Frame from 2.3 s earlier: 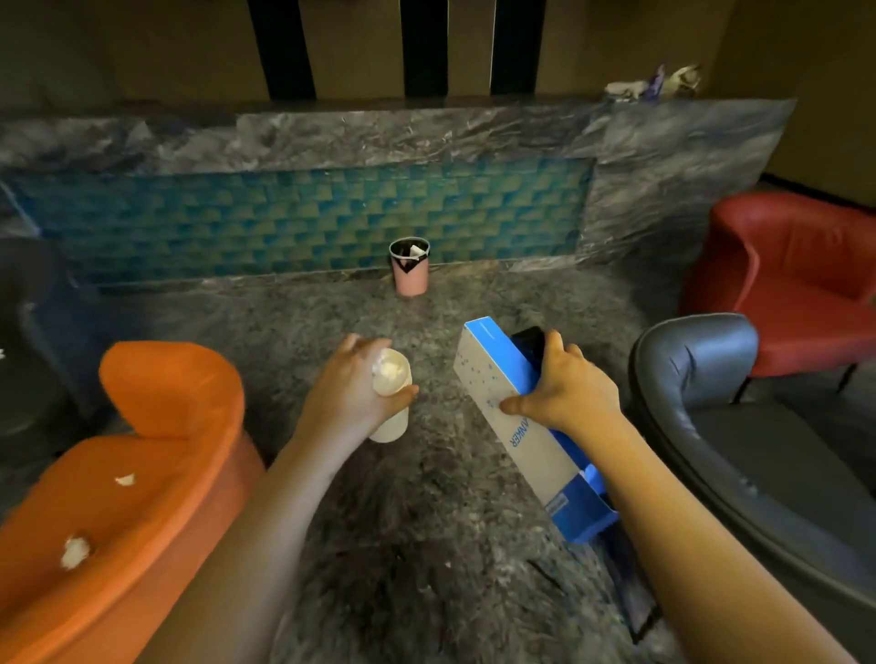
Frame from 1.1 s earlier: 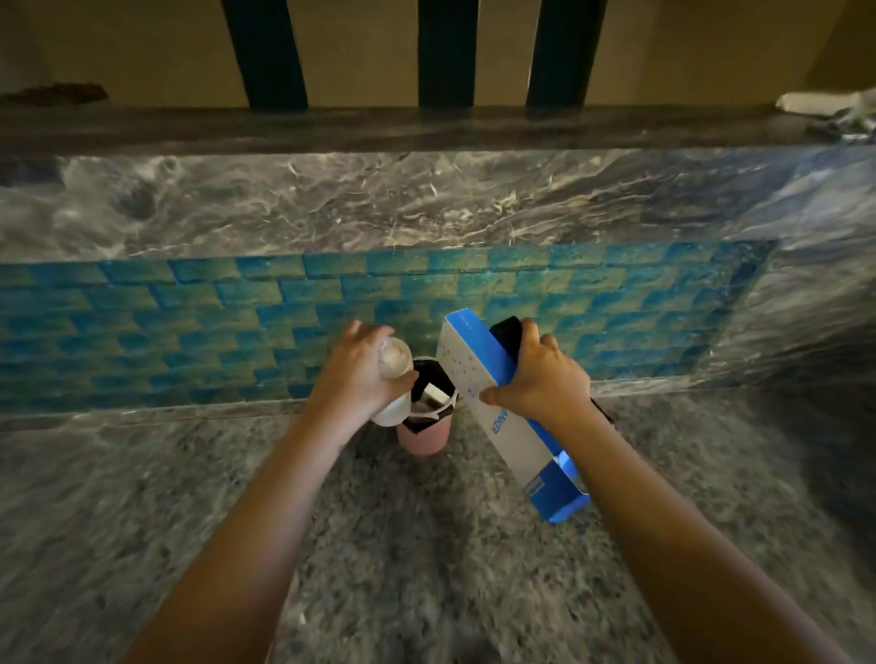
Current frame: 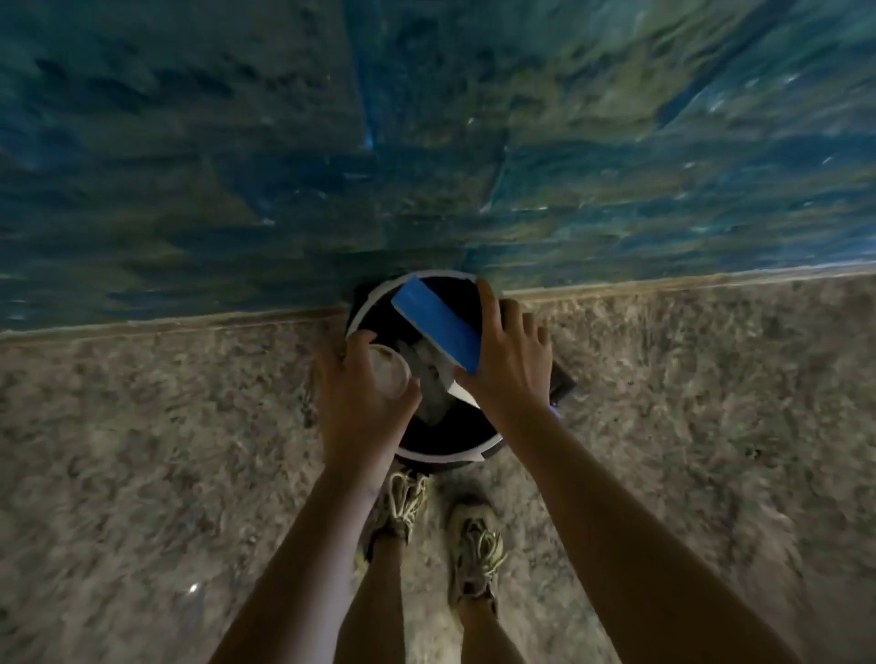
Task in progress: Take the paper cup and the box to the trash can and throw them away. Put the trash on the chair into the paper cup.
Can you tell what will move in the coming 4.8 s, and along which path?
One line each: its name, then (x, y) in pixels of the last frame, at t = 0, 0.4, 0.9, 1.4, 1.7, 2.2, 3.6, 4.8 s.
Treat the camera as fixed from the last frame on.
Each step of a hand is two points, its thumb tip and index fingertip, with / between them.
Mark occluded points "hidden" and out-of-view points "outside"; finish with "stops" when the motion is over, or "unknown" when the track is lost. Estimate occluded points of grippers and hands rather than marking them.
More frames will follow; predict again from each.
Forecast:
white paper cup stuffed with tissue: (386, 371) (378, 367) (394, 373) (350, 464) hidden hidden hidden hidden
blue and white box: (449, 335) (445, 406) (445, 406) (445, 406) (445, 406) hidden hidden hidden
left hand: (415, 373)/(372, 330) (406, 371)/(367, 329) (421, 381)/(382, 332) (412, 331)/(386, 295) unknown
right hand: (454, 368)/(488, 287) (451, 369)/(474, 293) (482, 396)/(512, 348) (458, 328)/(471, 274) unknown

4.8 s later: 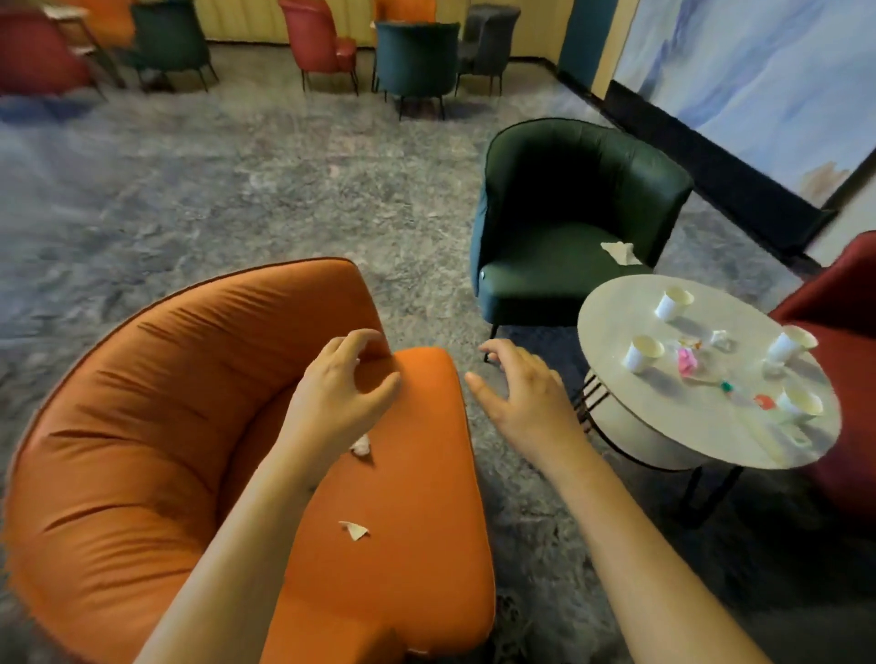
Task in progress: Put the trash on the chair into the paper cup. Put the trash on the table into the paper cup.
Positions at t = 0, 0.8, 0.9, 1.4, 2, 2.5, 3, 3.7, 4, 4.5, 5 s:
crumpled white tissue ball: (360, 445) (360, 445) (360, 445) (363, 470) (404, 402) (577, 349) (729, 338) (654, 334) hidden hidden hidden
small white paper scrap: (355, 530) (355, 530) (355, 530) (356, 527) (388, 408) (561, 333) (703, 330) hidden hidden hidden hidden
white paper cup: (642, 353) (642, 353) (642, 353) (642, 353) (642, 353) (642, 353) (642, 353) (635, 348) (635, 360) (757, 383) outside
left hand: (398, 372)/(385, 331) (362, 483)/(332, 475) (365, 503)/(334, 494) (361, 526)/(353, 519) (395, 409)/(393, 389) (567, 339)/(574, 322) (710, 334)/(718, 332) (648, 353)/(645, 322) (649, 360)/(644, 339) (764, 382)/(773, 360) outside
right hand: (466, 370)/(477, 344) (359, 431)/(351, 409) (356, 449)/(345, 425) (366, 475)/(358, 466) (398, 409)/(395, 396) (564, 347)/(561, 342) (708, 338)/(720, 330) (642, 336)/(652, 330) (651, 335)/(655, 334) (781, 357)/(784, 365) outside

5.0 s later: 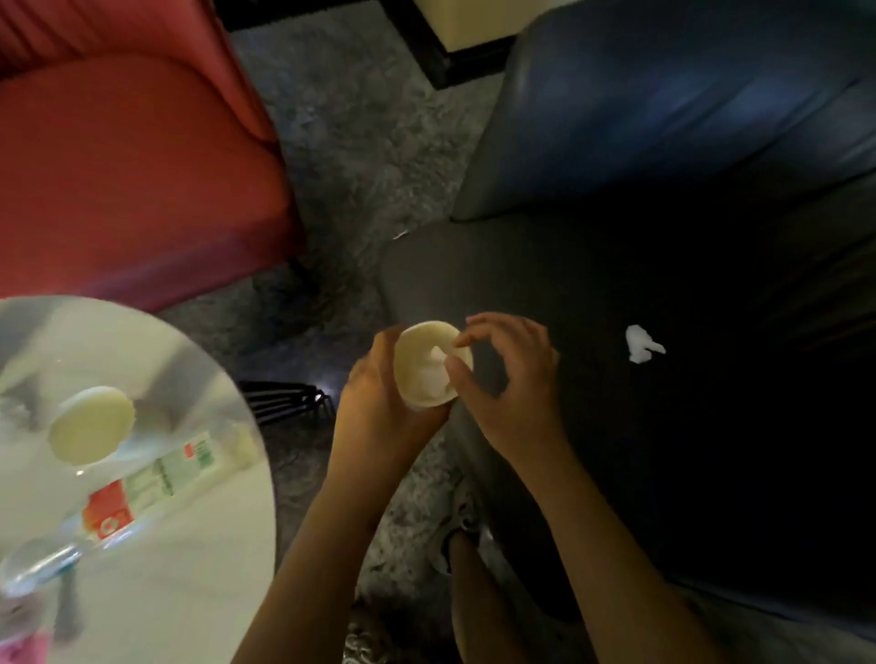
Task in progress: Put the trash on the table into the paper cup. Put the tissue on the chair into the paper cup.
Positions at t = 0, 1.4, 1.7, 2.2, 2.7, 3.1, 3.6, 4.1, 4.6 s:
white paper cup: (431, 364) (592, 327) (577, 307) (503, 290) (24, 551) outside outside outside outside
small crumpled white tissue: (642, 344) (611, 302) hidden hidden hidden hidden hidden hidden hidden
left hand: (458, 391)/(419, 342) (629, 334)/(617, 289) (614, 315)/(596, 270) (553, 291)/(512, 247) outside outside outside outside outside
right hand: (445, 354)/(454, 343) (606, 317)/(622, 298) (615, 282)/(588, 301) (544, 260)/(512, 283) outside unknown

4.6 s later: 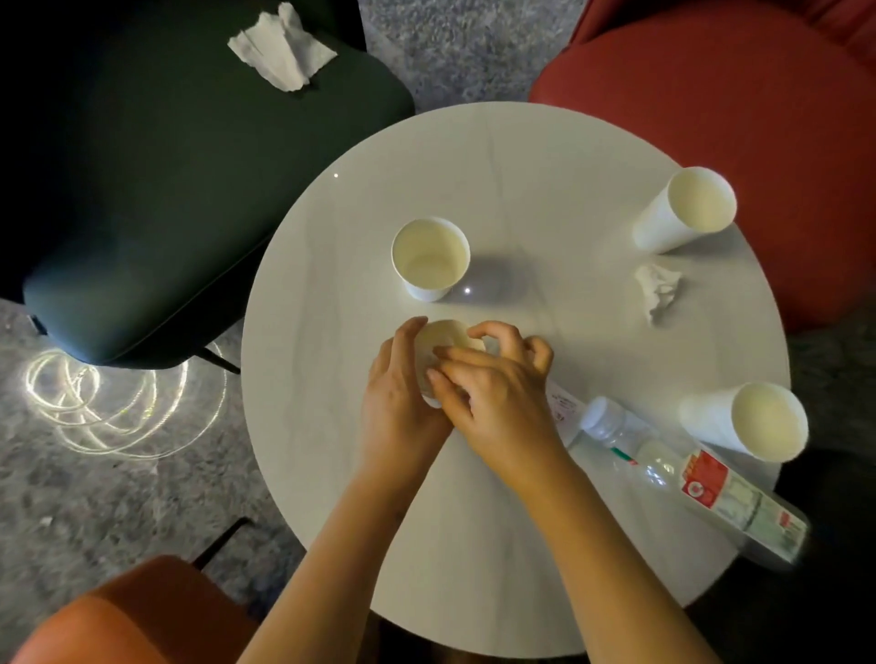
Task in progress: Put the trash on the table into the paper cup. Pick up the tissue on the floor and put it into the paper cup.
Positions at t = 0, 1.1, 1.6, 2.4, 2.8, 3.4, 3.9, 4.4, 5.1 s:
white paper cup: (445, 359) (462, 356) (448, 369) outside hidden hidden hidden outside outside
crumpled white tissue wad: (657, 289) (527, 299) hidden hidden hidden hidden hidden hidden hidden
left hand: (458, 388)/(427, 322) (491, 382)/(448, 322) (473, 400)/(432, 340) outside unknown
right hand: (434, 366)/(437, 381) (543, 324)/(531, 303) (448, 376)/(448, 389) unknown

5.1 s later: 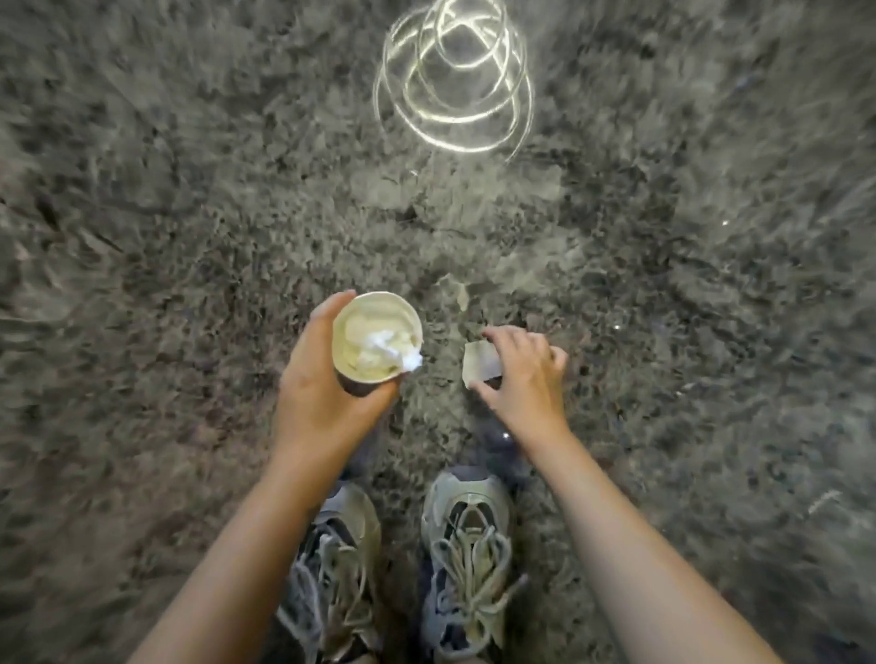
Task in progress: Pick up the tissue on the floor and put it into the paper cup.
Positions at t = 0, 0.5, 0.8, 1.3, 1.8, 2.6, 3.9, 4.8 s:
white paper cup: (376, 338) (369, 305) (381, 78) hidden hidden outside hidden hidden
flat white tissue scrap: (480, 361) (467, 328) hidden hidden hidden outside hidden hidden
left hand: (399, 376)/(358, 296) (393, 348)/(346, 257) (456, 242)/outside unknown
right hand: (470, 380)/(481, 332) (489, 318)/(483, 316) unknown

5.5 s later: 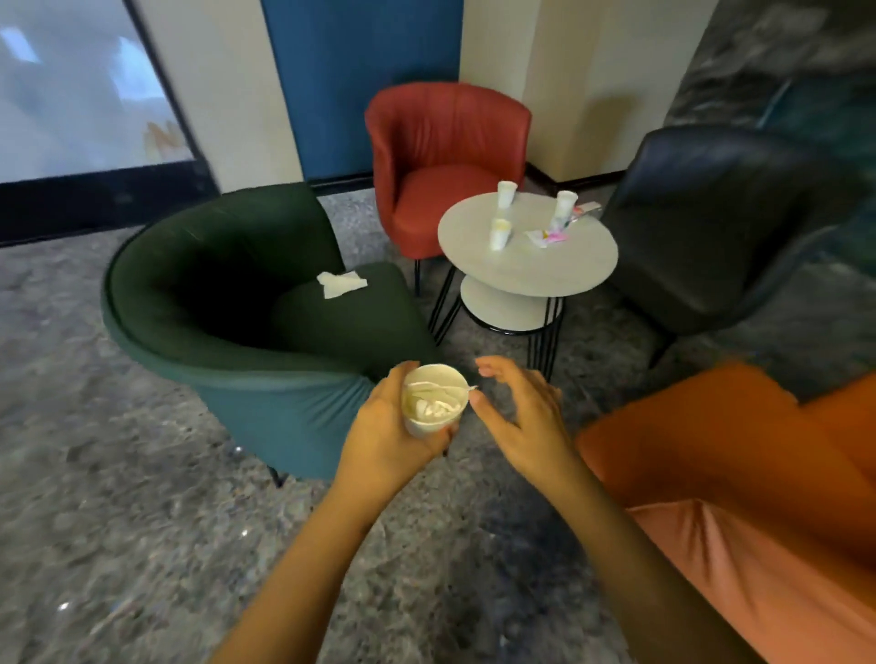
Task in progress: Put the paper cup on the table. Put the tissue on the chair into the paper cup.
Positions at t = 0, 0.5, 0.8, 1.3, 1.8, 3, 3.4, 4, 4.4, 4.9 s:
white paper cup: (434, 400) (500, 237) (522, 197) (540, 224) (534, 240) hidden hidden hidden (538, 221) (538, 221)
large white tissue sheet: (341, 283) (341, 283) (341, 283) (341, 283) (341, 283) (345, 284) (391, 235) (504, 184) (544, 215) (533, 237)
left hand: (459, 422)/(422, 360) (504, 253)/(493, 224) (524, 211)/(521, 188) (507, 221)/(498, 207) (485, 236)/(476, 226) (358, 282)/(350, 287) (391, 228)/(386, 222) (499, 185)/(503, 176) (534, 219)/(536, 213) (535, 238)/(527, 234)
right hand: (468, 392)/(473, 361) (484, 252)/(504, 217) (509, 205)/(528, 184) (531, 231)/(542, 216) (525, 249)/(539, 226) (383, 280)/(382, 272) (391, 237)/(390, 234) (502, 182)/(502, 177) (542, 211)/(544, 213) (536, 235)/(531, 241)

